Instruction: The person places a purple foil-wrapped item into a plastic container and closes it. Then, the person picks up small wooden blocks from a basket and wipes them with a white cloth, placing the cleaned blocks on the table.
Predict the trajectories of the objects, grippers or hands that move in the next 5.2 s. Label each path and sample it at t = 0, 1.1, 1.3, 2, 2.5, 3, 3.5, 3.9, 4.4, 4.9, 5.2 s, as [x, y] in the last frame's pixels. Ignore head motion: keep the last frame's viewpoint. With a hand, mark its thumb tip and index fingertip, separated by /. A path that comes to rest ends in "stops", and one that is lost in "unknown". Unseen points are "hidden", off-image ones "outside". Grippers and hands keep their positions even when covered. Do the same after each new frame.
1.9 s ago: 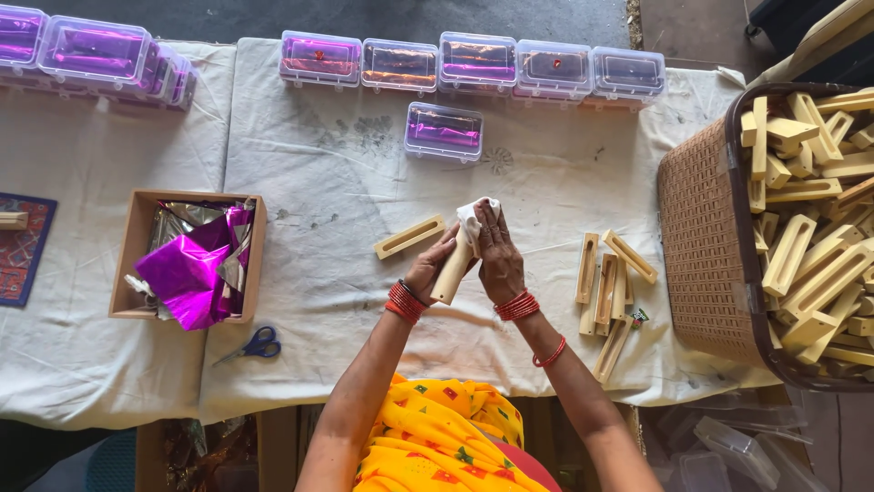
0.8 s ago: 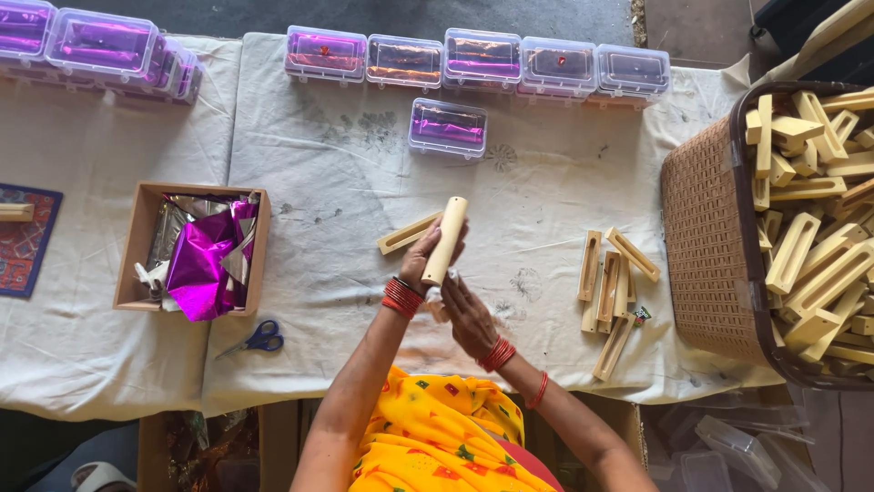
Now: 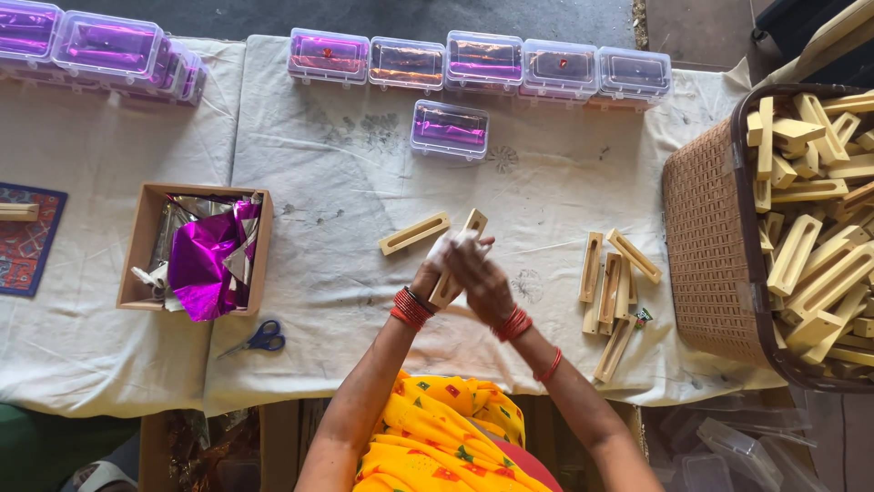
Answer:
slotted wooden block: [459, 258] [461, 257] [467, 255] [462, 251] [424, 252] [433, 261] [424, 259] [412, 255] [445, 259] stops
small white wiping cloth: [455, 249] [473, 242] [480, 252] [464, 254] [468, 259] [454, 273] [454, 275] [532, 266] [560, 265] stops
left hand: [444, 237]/[477, 232] [471, 273]/[460, 248] [476, 278]/[463, 253] [465, 265]/[458, 244] [408, 225]/[429, 231] [417, 232]/[436, 248] [408, 233]/[427, 246] [418, 234]/[416, 238] [431, 264]/[432, 239] [415, 314]/[404, 282] [416, 383]/[432, 368]
right hand: [466, 269]/[447, 251] [476, 261]/[470, 239] [488, 251]/[478, 230] [473, 253]/[465, 235] [482, 256]/[479, 241] [451, 294]/[443, 282] [452, 292]/[443, 285] [528, 268]/[529, 252] [504, 312]/[505, 289] [449, 273]/[443, 244] [452, 280]/[448, 250]

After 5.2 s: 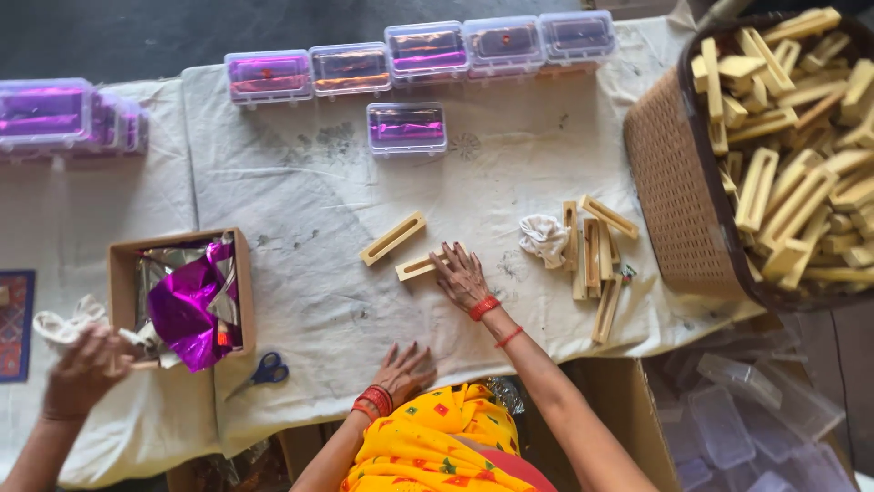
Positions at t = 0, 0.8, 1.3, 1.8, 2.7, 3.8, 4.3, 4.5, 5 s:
slotted wooden block: [429, 264] [442, 276] stops
left hand: [422, 389]/[435, 372] [408, 400]/[392, 410] [414, 407]/[393, 410] [414, 405]/[399, 410] [414, 405]/[399, 408] [408, 412]/[395, 402] [415, 414]/[398, 404] [410, 409]/[399, 414] [409, 408]/[396, 406]
right hand: [441, 282]/[432, 253] [570, 261]/[605, 250] [633, 265]/[645, 262] [641, 290]/[644, 295] [637, 282]/[642, 278] [640, 286]/[640, 280] [622, 292]/[633, 274] [626, 326]/[635, 301] [635, 265]/[640, 258]

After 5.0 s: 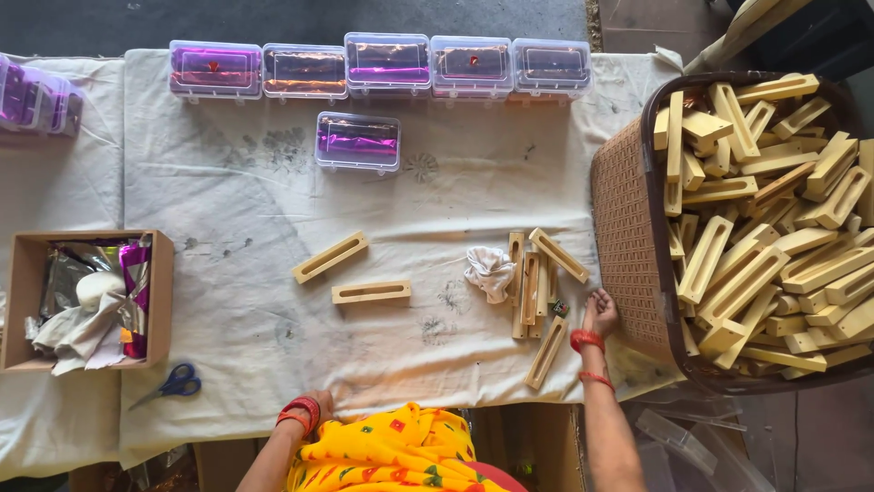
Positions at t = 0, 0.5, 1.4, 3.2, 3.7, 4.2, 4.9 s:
right hand: [593, 292]/[600, 286] [595, 299]/[594, 301] [601, 282]/[587, 283] [597, 254]/[584, 255] [602, 234]/[591, 232] [597, 235]/[585, 232] [590, 267]/[580, 268]

